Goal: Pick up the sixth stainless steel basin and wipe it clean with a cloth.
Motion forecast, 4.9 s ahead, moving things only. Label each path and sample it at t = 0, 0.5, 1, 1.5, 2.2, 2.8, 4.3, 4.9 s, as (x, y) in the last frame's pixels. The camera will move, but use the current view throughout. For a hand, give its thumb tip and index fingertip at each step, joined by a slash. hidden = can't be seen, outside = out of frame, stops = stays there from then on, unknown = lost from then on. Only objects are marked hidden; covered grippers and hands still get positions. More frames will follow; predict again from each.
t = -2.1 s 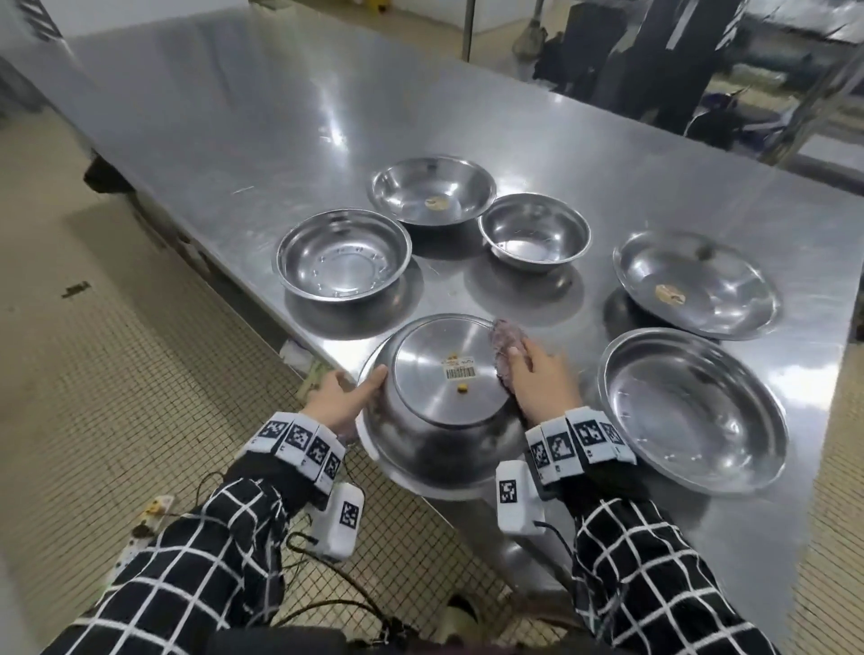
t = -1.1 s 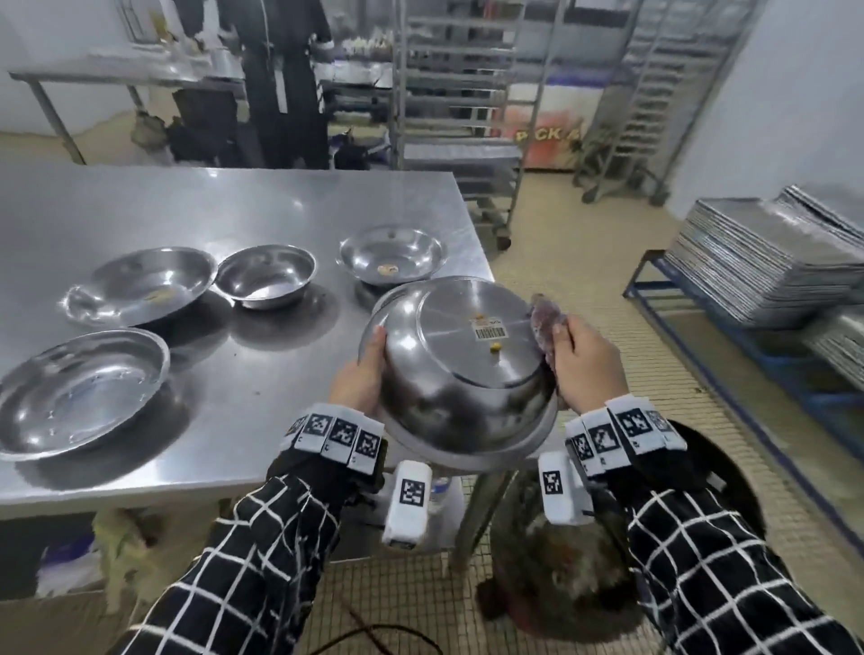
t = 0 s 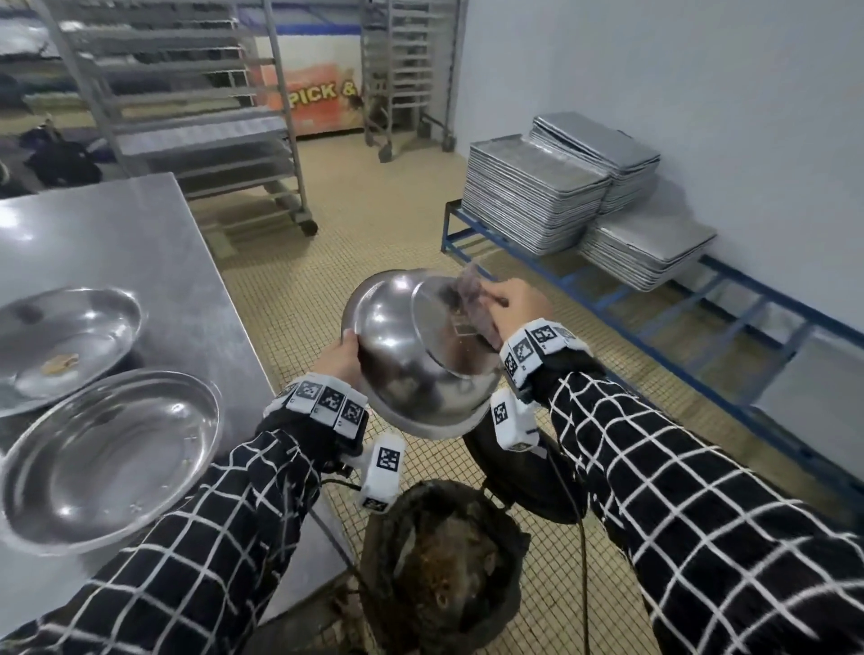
stainless steel basin with barcode sticker: (421, 351) (398, 320) (406, 318) (457, 327) (448, 321) (436, 313) (453, 378) (476, 400)
pinkish-grey cloth: (475, 303) (482, 340) (442, 338) (491, 288) (486, 267) (473, 315) (506, 309) (578, 383)
left hand: (352, 329)/(361, 347) (346, 293)/(357, 303) (355, 287)/(371, 299) (403, 284)/(419, 297) (394, 276)/(410, 291) (373, 277)/(393, 295) (437, 308)/(444, 332) (417, 324)/(427, 331)
right hand: (486, 296)/(481, 284) (492, 321)/(490, 320) (447, 358)/(444, 343) (485, 322)/(498, 286) (469, 309)/(490, 267) (449, 353)/(467, 310) (489, 341)/(499, 309) (569, 372)/(557, 376)

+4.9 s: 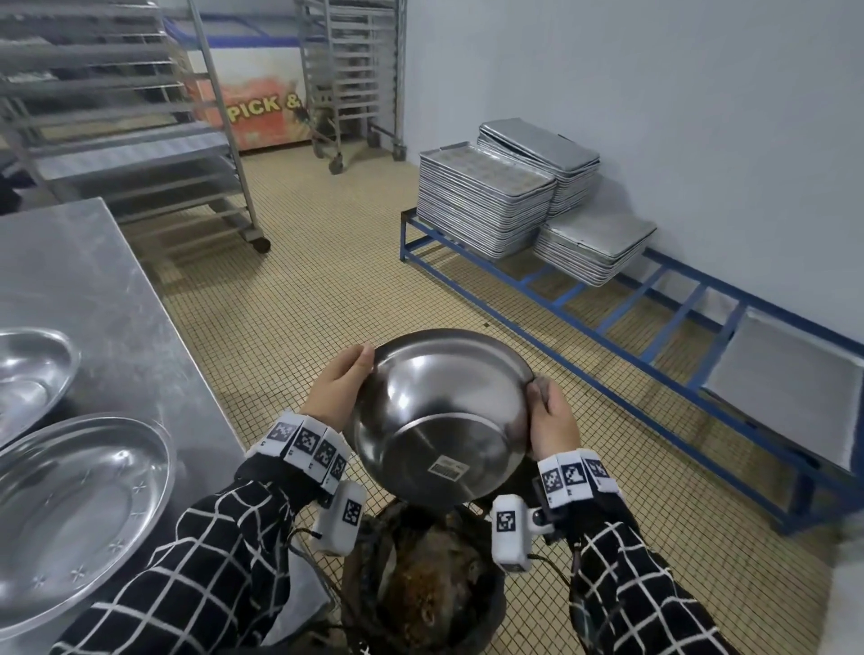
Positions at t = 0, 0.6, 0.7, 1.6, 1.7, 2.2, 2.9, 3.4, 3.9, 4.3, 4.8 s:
stainless steel basin with barcode sticker: (443, 416) (428, 426) (420, 417) (436, 400) (441, 403) (447, 425) (414, 400) (425, 393) (440, 406) (444, 423) (417, 414)
pinkish-grey cloth: (540, 388) (469, 337) (444, 338) (509, 340) (526, 366) (517, 355) (440, 329) (482, 331) (533, 379) (514, 355) (451, 340)
left hand: (376, 345)/(388, 351) (396, 348)/(403, 371) (395, 341)/(405, 360) (396, 328)/(407, 344) (382, 326)/(396, 345) (391, 348)/(403, 350) (393, 336)/(407, 355) (389, 330)/(402, 344) (372, 338)/(390, 359) (390, 354)/(402, 356) (389, 347)/(392, 372)
right hand: (531, 378)/(520, 383) (462, 359)/(461, 343) (430, 383)/(428, 362) (508, 354)/(510, 338) (526, 369)/(518, 363) (510, 355)/(502, 353) (418, 373)/(422, 346) (452, 368)/(460, 337) (533, 378)/(528, 372) (509, 356)/(502, 354) (440, 367)/(443, 350)

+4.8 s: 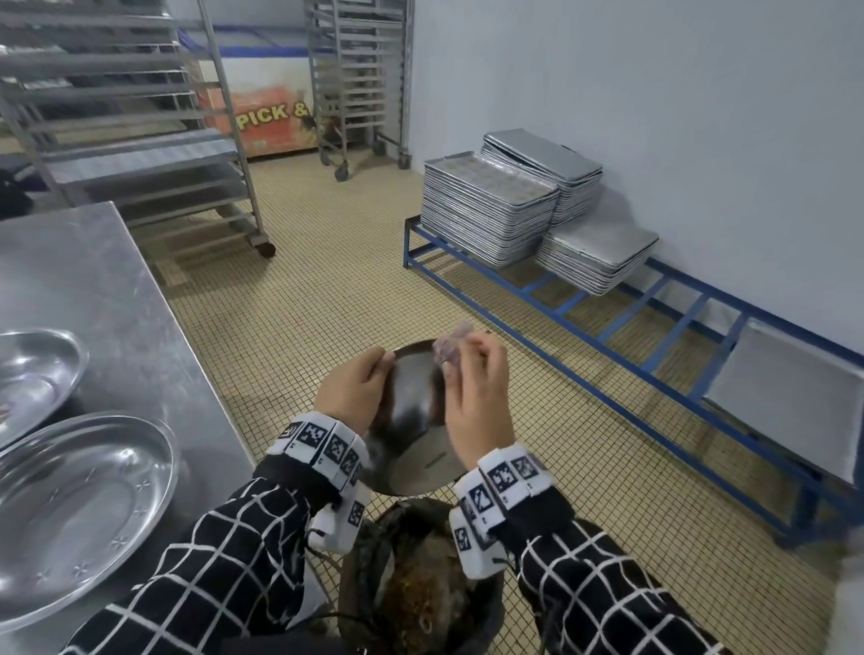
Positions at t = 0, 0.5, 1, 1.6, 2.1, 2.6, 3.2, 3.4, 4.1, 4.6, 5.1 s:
stainless steel basin with barcode sticker: (416, 417) (427, 402) (424, 402) (444, 423) (410, 426) (423, 407) (449, 409) (439, 374) (438, 347) (457, 377) (468, 339)
pinkish-grey cloth: (451, 344) (506, 358) (503, 341) (510, 355) (452, 347) (488, 344) (525, 437) (513, 441) (529, 438) (474, 328) (431, 393)
left hand: (390, 351)/(393, 375) (370, 341)/(384, 359) (381, 341)/(393, 362) (398, 368)/(404, 366) (386, 348)/(397, 372) (373, 341)/(387, 353) (372, 339)/(382, 365) (377, 347)/(361, 321) (367, 377)/(363, 343) (383, 371)/(391, 323) (390, 333)/(395, 284)
right hand: (439, 371)/(443, 355) (507, 363)/(496, 365) (498, 355)/(494, 345) (501, 358)/(499, 364) (421, 393)/(423, 369) (461, 376)/(458, 353) (531, 373)/(499, 394) (513, 404)/(510, 394) (536, 395)/(531, 406) (473, 349)/(472, 334) (448, 401)/(422, 391)

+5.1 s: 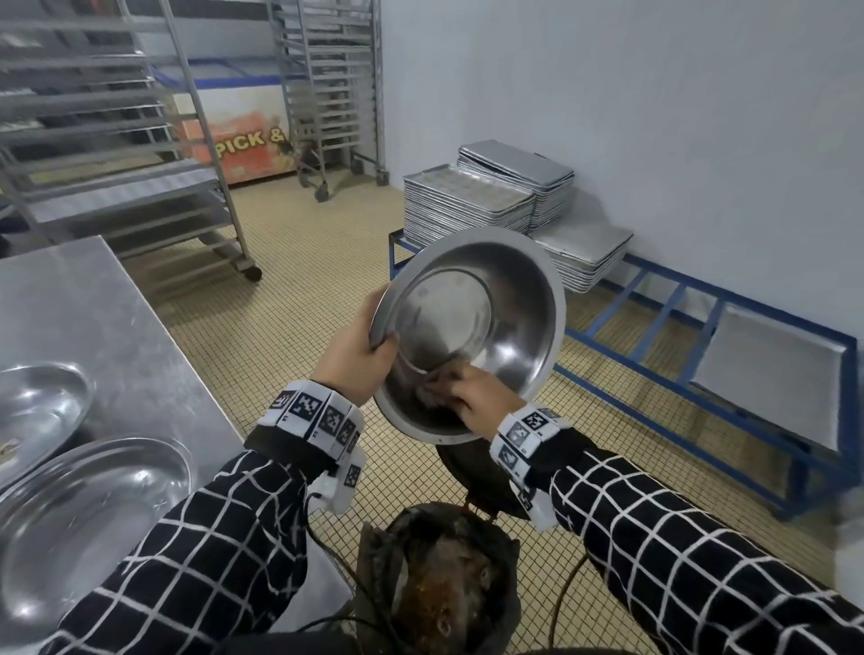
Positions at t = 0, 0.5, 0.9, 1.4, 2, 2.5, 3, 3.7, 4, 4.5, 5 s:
stainless steel basin with barcode sticker: (466, 332) (493, 302) (492, 279) (478, 256) (465, 281) (453, 314) (447, 251) (442, 294) (441, 284) (450, 304) (433, 310)
pinkish-grey cloth: (435, 389) (504, 302) (460, 363) (465, 317) (526, 322) (559, 311) (550, 318) (439, 345) (436, 354) (527, 306) (536, 318)
left hand: (393, 332)/(394, 287) (425, 305)/(419, 252) (424, 301)/(411, 249) (411, 282)/(396, 241) (400, 300)/(393, 265) (385, 317)/(378, 292) (416, 329)/(415, 319) (382, 315)/(380, 307) (382, 302)/(382, 293) (387, 313)/(393, 314) (377, 326)/(352, 304)
right hand: (451, 395)/(425, 388) (511, 319)/(507, 301) (471, 363)/(461, 357) (455, 336)/(452, 306) (492, 352)/(508, 322) (531, 324)/(545, 314) (531, 314)/(528, 315) (435, 368)/(438, 340) (420, 378)/(413, 350) (503, 329)/(536, 295) (513, 326)/(527, 314)

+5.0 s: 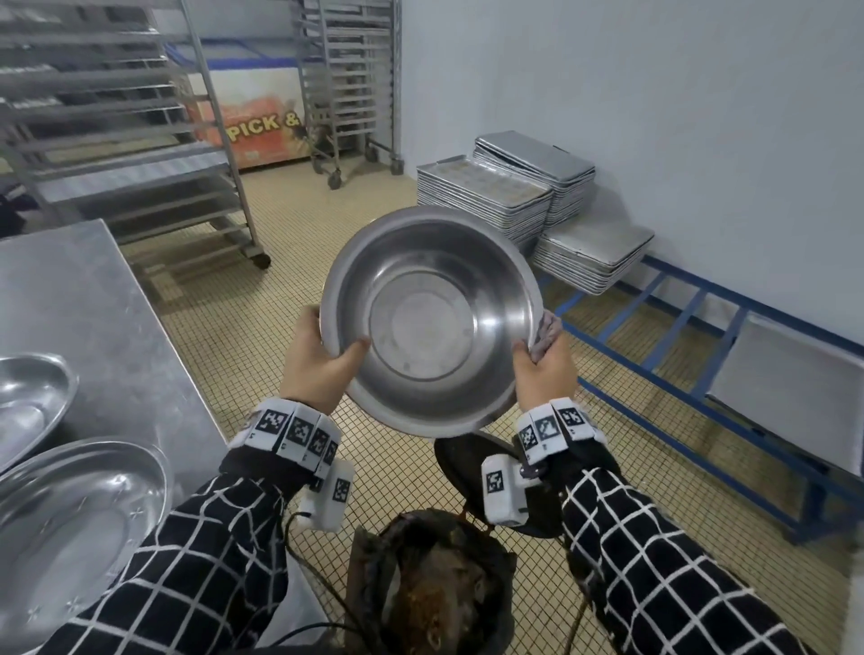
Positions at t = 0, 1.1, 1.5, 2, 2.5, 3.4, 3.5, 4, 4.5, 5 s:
stainless steel basin with barcode sticker: (432, 320) (425, 261) (433, 248) (434, 329) (446, 310) (433, 317) (430, 321) (420, 298) (439, 344) (426, 285)
pinkish-grey cloth: (545, 334) (448, 318) (433, 336) (531, 301) (555, 334) (383, 371) (395, 367) (441, 373) (546, 306) (539, 337)
left hand: (369, 337)/(344, 311) (351, 277)/(358, 269) (360, 270)/(363, 266) (361, 325)/(364, 337) (384, 339)/(367, 312) (371, 333)/(366, 318) (366, 333)/(364, 320) (354, 314)/(354, 297) (361, 353)/(367, 355) (385, 359)/(358, 324)
right hand: (519, 341)/(536, 328) (419, 348)/(417, 315) (407, 358)/(398, 339) (508, 311)/(542, 275) (524, 339)/(542, 332) (367, 395)/(356, 369) (396, 395)/(387, 369) (413, 405)/(422, 375) (512, 321)/(546, 300) (509, 332)/(533, 319)

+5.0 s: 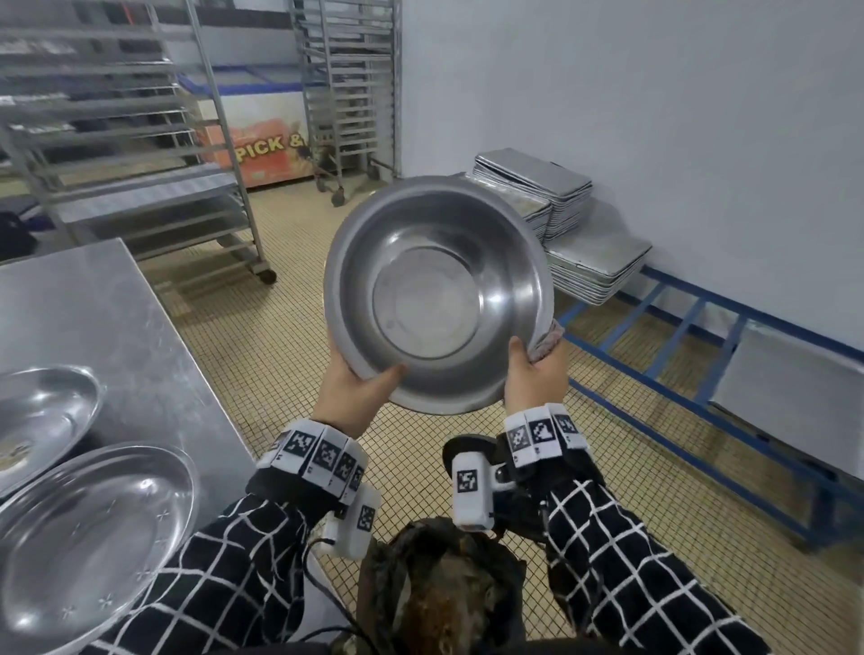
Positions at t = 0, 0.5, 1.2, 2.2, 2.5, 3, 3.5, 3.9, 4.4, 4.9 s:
stainless steel basin with barcode sticker: (439, 293) (404, 315) (438, 328) (426, 357) (436, 328) (436, 353) (446, 295) (428, 341) (421, 291) (420, 346)
pinkish-grey cloth: (545, 340) (491, 358) (463, 369) (528, 328) (533, 356) (545, 321) (548, 342) (544, 319) (521, 327) (534, 321)
left hand: (402, 362)/(376, 330) (348, 354)/(348, 334) (375, 336)/(377, 313) (356, 361)/(360, 359) (374, 349)/(375, 345) (353, 332)/(375, 349) (413, 346)/(397, 339) (337, 324)/(363, 334) (412, 351)/(411, 354) (334, 327)/(360, 333)
right hand: (516, 336)/(539, 324) (467, 361)/(466, 345) (440, 396)/(435, 375) (511, 331)/(521, 339) (516, 344)/(524, 357) (523, 322)/(531, 328) (525, 328)/(538, 334) (519, 318)/(526, 320) (495, 325)/(514, 321) (512, 327)/(518, 320)

